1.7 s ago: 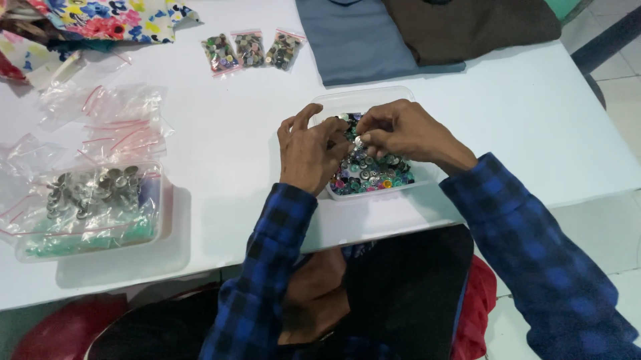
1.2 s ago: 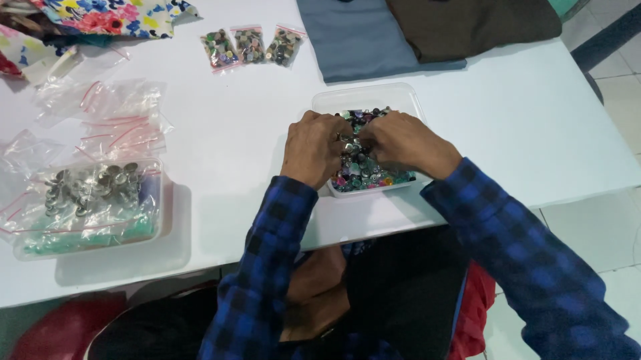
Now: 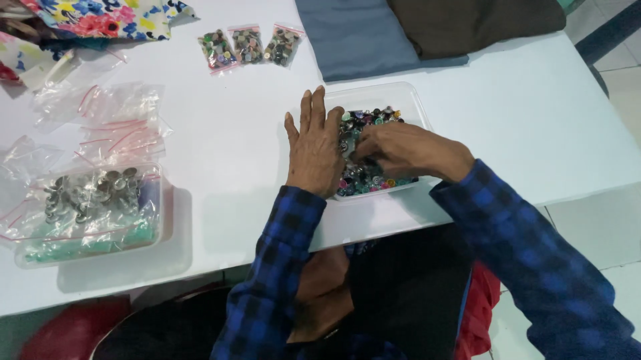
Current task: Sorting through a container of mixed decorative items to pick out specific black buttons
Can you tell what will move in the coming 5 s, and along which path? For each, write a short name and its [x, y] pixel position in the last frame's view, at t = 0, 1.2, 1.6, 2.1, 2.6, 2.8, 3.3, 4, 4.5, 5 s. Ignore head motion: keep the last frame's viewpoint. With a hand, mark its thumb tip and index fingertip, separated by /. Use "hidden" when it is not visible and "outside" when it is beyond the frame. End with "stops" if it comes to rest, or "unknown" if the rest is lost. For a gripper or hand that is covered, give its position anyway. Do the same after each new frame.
black button: hidden hidden hidden hidden hidden hidden hidden hidden [327, 125] [249, 188]
black button: hidden hidden hidden hidden hidden hidden hidden hidden [335, 127] [253, 191]
left hand: [327, 154]/[340, 115] [329, 156]/[338, 114] [340, 140]/[349, 127] [352, 135]/[353, 128] [342, 132]/[341, 128] [336, 134]/[340, 131] [337, 137]/[342, 132] [346, 140]/[350, 140] [324, 138]/[324, 132] [243, 191]/[241, 186]
right hand: [375, 159]/[352, 160] [368, 148]/[363, 150] [369, 142]/[360, 141] [364, 138]/[354, 138] [356, 191]/[361, 181] [378, 168]/[374, 169] [388, 126]/[383, 128] [371, 140]/[362, 138] [338, 131]/[332, 123] [256, 191]/[253, 189]

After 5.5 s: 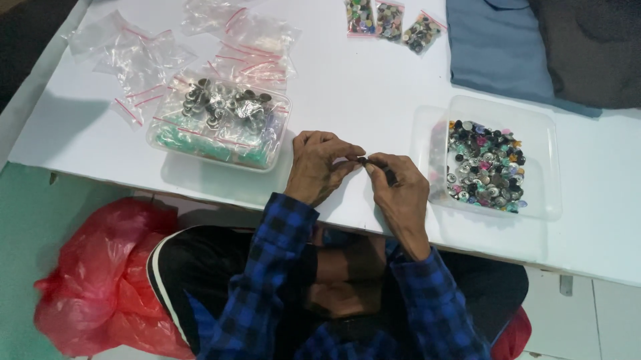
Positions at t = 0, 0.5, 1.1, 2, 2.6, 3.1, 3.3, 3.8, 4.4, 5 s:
black button: hidden hidden hidden hidden hidden hidden hidden [377, 174] [358, 170] [362, 171]
black button: hidden hidden hidden hidden hidden hidden hidden [385, 184] [366, 174] [368, 173]
left hand: [356, 165]/[360, 157] [360, 165]/[365, 154] [370, 179]/[370, 145] [480, 171]/[495, 167] [486, 166]/[481, 170] [509, 160]/[511, 161] [518, 160]/[528, 154] [374, 185]/[377, 179] [357, 179]/[357, 162] [365, 189]/[361, 162]
right hand: [371, 166]/[371, 158] [373, 166]/[376, 155] [382, 172]/[395, 149] [518, 186]/[511, 180] [544, 184]/[524, 181] [537, 168]/[529, 157] [538, 164]/[540, 149] [391, 186]/[393, 184] [370, 177]/[376, 161] [379, 178]/[390, 157]

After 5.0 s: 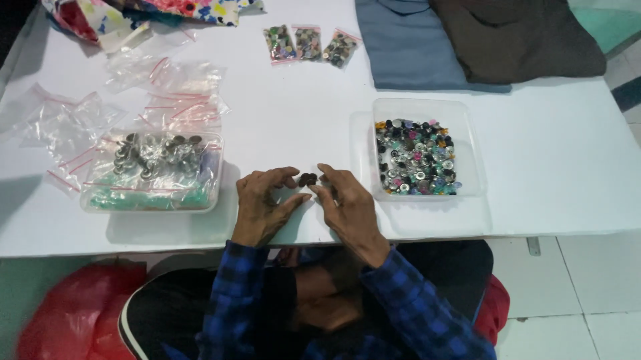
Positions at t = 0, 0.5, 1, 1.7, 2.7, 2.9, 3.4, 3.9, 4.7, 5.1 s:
left hand: [308, 199]/[298, 174] [381, 166]/[384, 156] [410, 147]/[412, 136] [401, 143]/[408, 141] [296, 196]/[298, 191] [300, 194]/[296, 187] [301, 191]/[296, 184] [314, 190]/[306, 181] [387, 151]/[395, 147] [401, 152]/[402, 149]
right hand: [316, 186]/[321, 165] [426, 148]/[416, 138] [424, 141]/[421, 140] [422, 139]/[416, 134] [314, 193]/[313, 186] [314, 190]/[318, 180] [316, 190]/[321, 178] [329, 201]/[330, 183] [419, 157]/[406, 150] [416, 147]/[411, 132]

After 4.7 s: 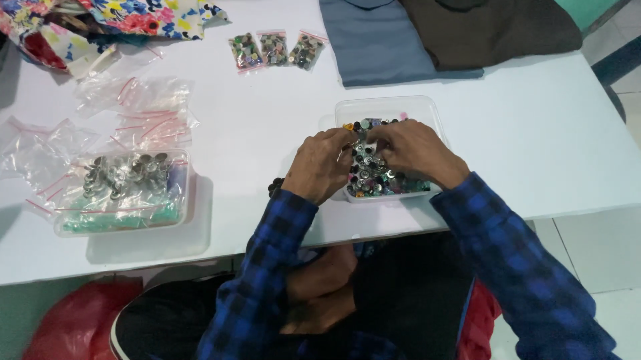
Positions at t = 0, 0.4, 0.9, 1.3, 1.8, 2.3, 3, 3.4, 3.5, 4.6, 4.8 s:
left hand: [347, 149]/[355, 144] [363, 149]/[363, 145] [359, 140]/[361, 135] [363, 140]/[364, 138] [363, 138]/[363, 136] [366, 134]/[365, 134] [358, 136]/[362, 132] [361, 139]/[363, 131] [369, 139]/[369, 126] [274, 213]/[268, 204] [272, 214]/[263, 200]
right hand: [382, 151]/[370, 146] [375, 143]/[370, 127] [381, 131]/[363, 125] [378, 144]/[372, 142] [375, 139]/[371, 135] [372, 142]/[363, 139] [364, 138]/[361, 137] [367, 137]/[361, 128] [368, 134]/[363, 123] [284, 211]/[286, 193] [285, 211]/[286, 192]

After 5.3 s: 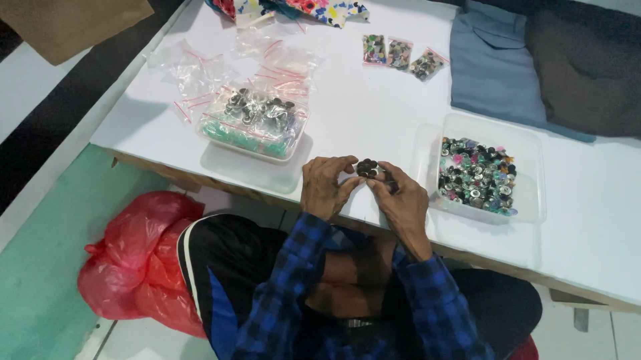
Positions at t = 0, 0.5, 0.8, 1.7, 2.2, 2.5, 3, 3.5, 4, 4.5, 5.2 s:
small clear zip bag: hidden hidden hidden [293, 69] [302, 72] [331, 63] [400, 112] [391, 104] [378, 112] [378, 136] [379, 157]
left hand: [362, 179]/[357, 160] [361, 183]/[355, 160] [334, 147]/[339, 135] [324, 137]/[321, 114] [330, 140]/[330, 124] [351, 139]/[326, 116] [398, 114]/[392, 111] [421, 121]/[401, 120] [378, 127]/[380, 122] [361, 146]/[372, 105] [367, 168]/[372, 158]
right hand: [372, 183]/[380, 164] [367, 184]/[385, 160] [370, 150]/[371, 141] [310, 83]/[309, 78] [318, 70]/[320, 66] [350, 55]/[347, 46] [419, 99]/[407, 91] [414, 124]/[413, 124] [392, 132]/[388, 132] [391, 150]/[368, 144] [411, 163]/[394, 156]

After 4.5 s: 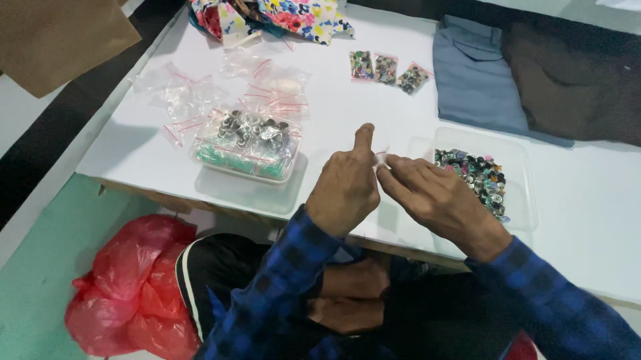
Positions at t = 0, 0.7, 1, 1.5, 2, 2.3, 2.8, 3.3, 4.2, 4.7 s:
small clear zip bag: [381, 160] [384, 182] [377, 193] [335, 176] [338, 176] [342, 178] [333, 175] [336, 178] stops
left hand: [364, 170]/[373, 129] [373, 194]/[376, 182] [369, 185]/[369, 184] [324, 177]/[327, 162] [335, 179]/[336, 159] [341, 178]/[341, 158] [329, 176]/[329, 155] [335, 179]/[335, 159] [334, 177]/[335, 157] [341, 179]/[340, 158]
right hand: [395, 174]/[372, 169] [415, 185]/[398, 180] [396, 188]/[389, 185] [376, 191]/[368, 179] [372, 191]/[369, 186] [366, 174]/[366, 167] [374, 169]/[366, 161] [375, 174]/[369, 169] [373, 188]/[359, 179] [357, 168]/[346, 155]

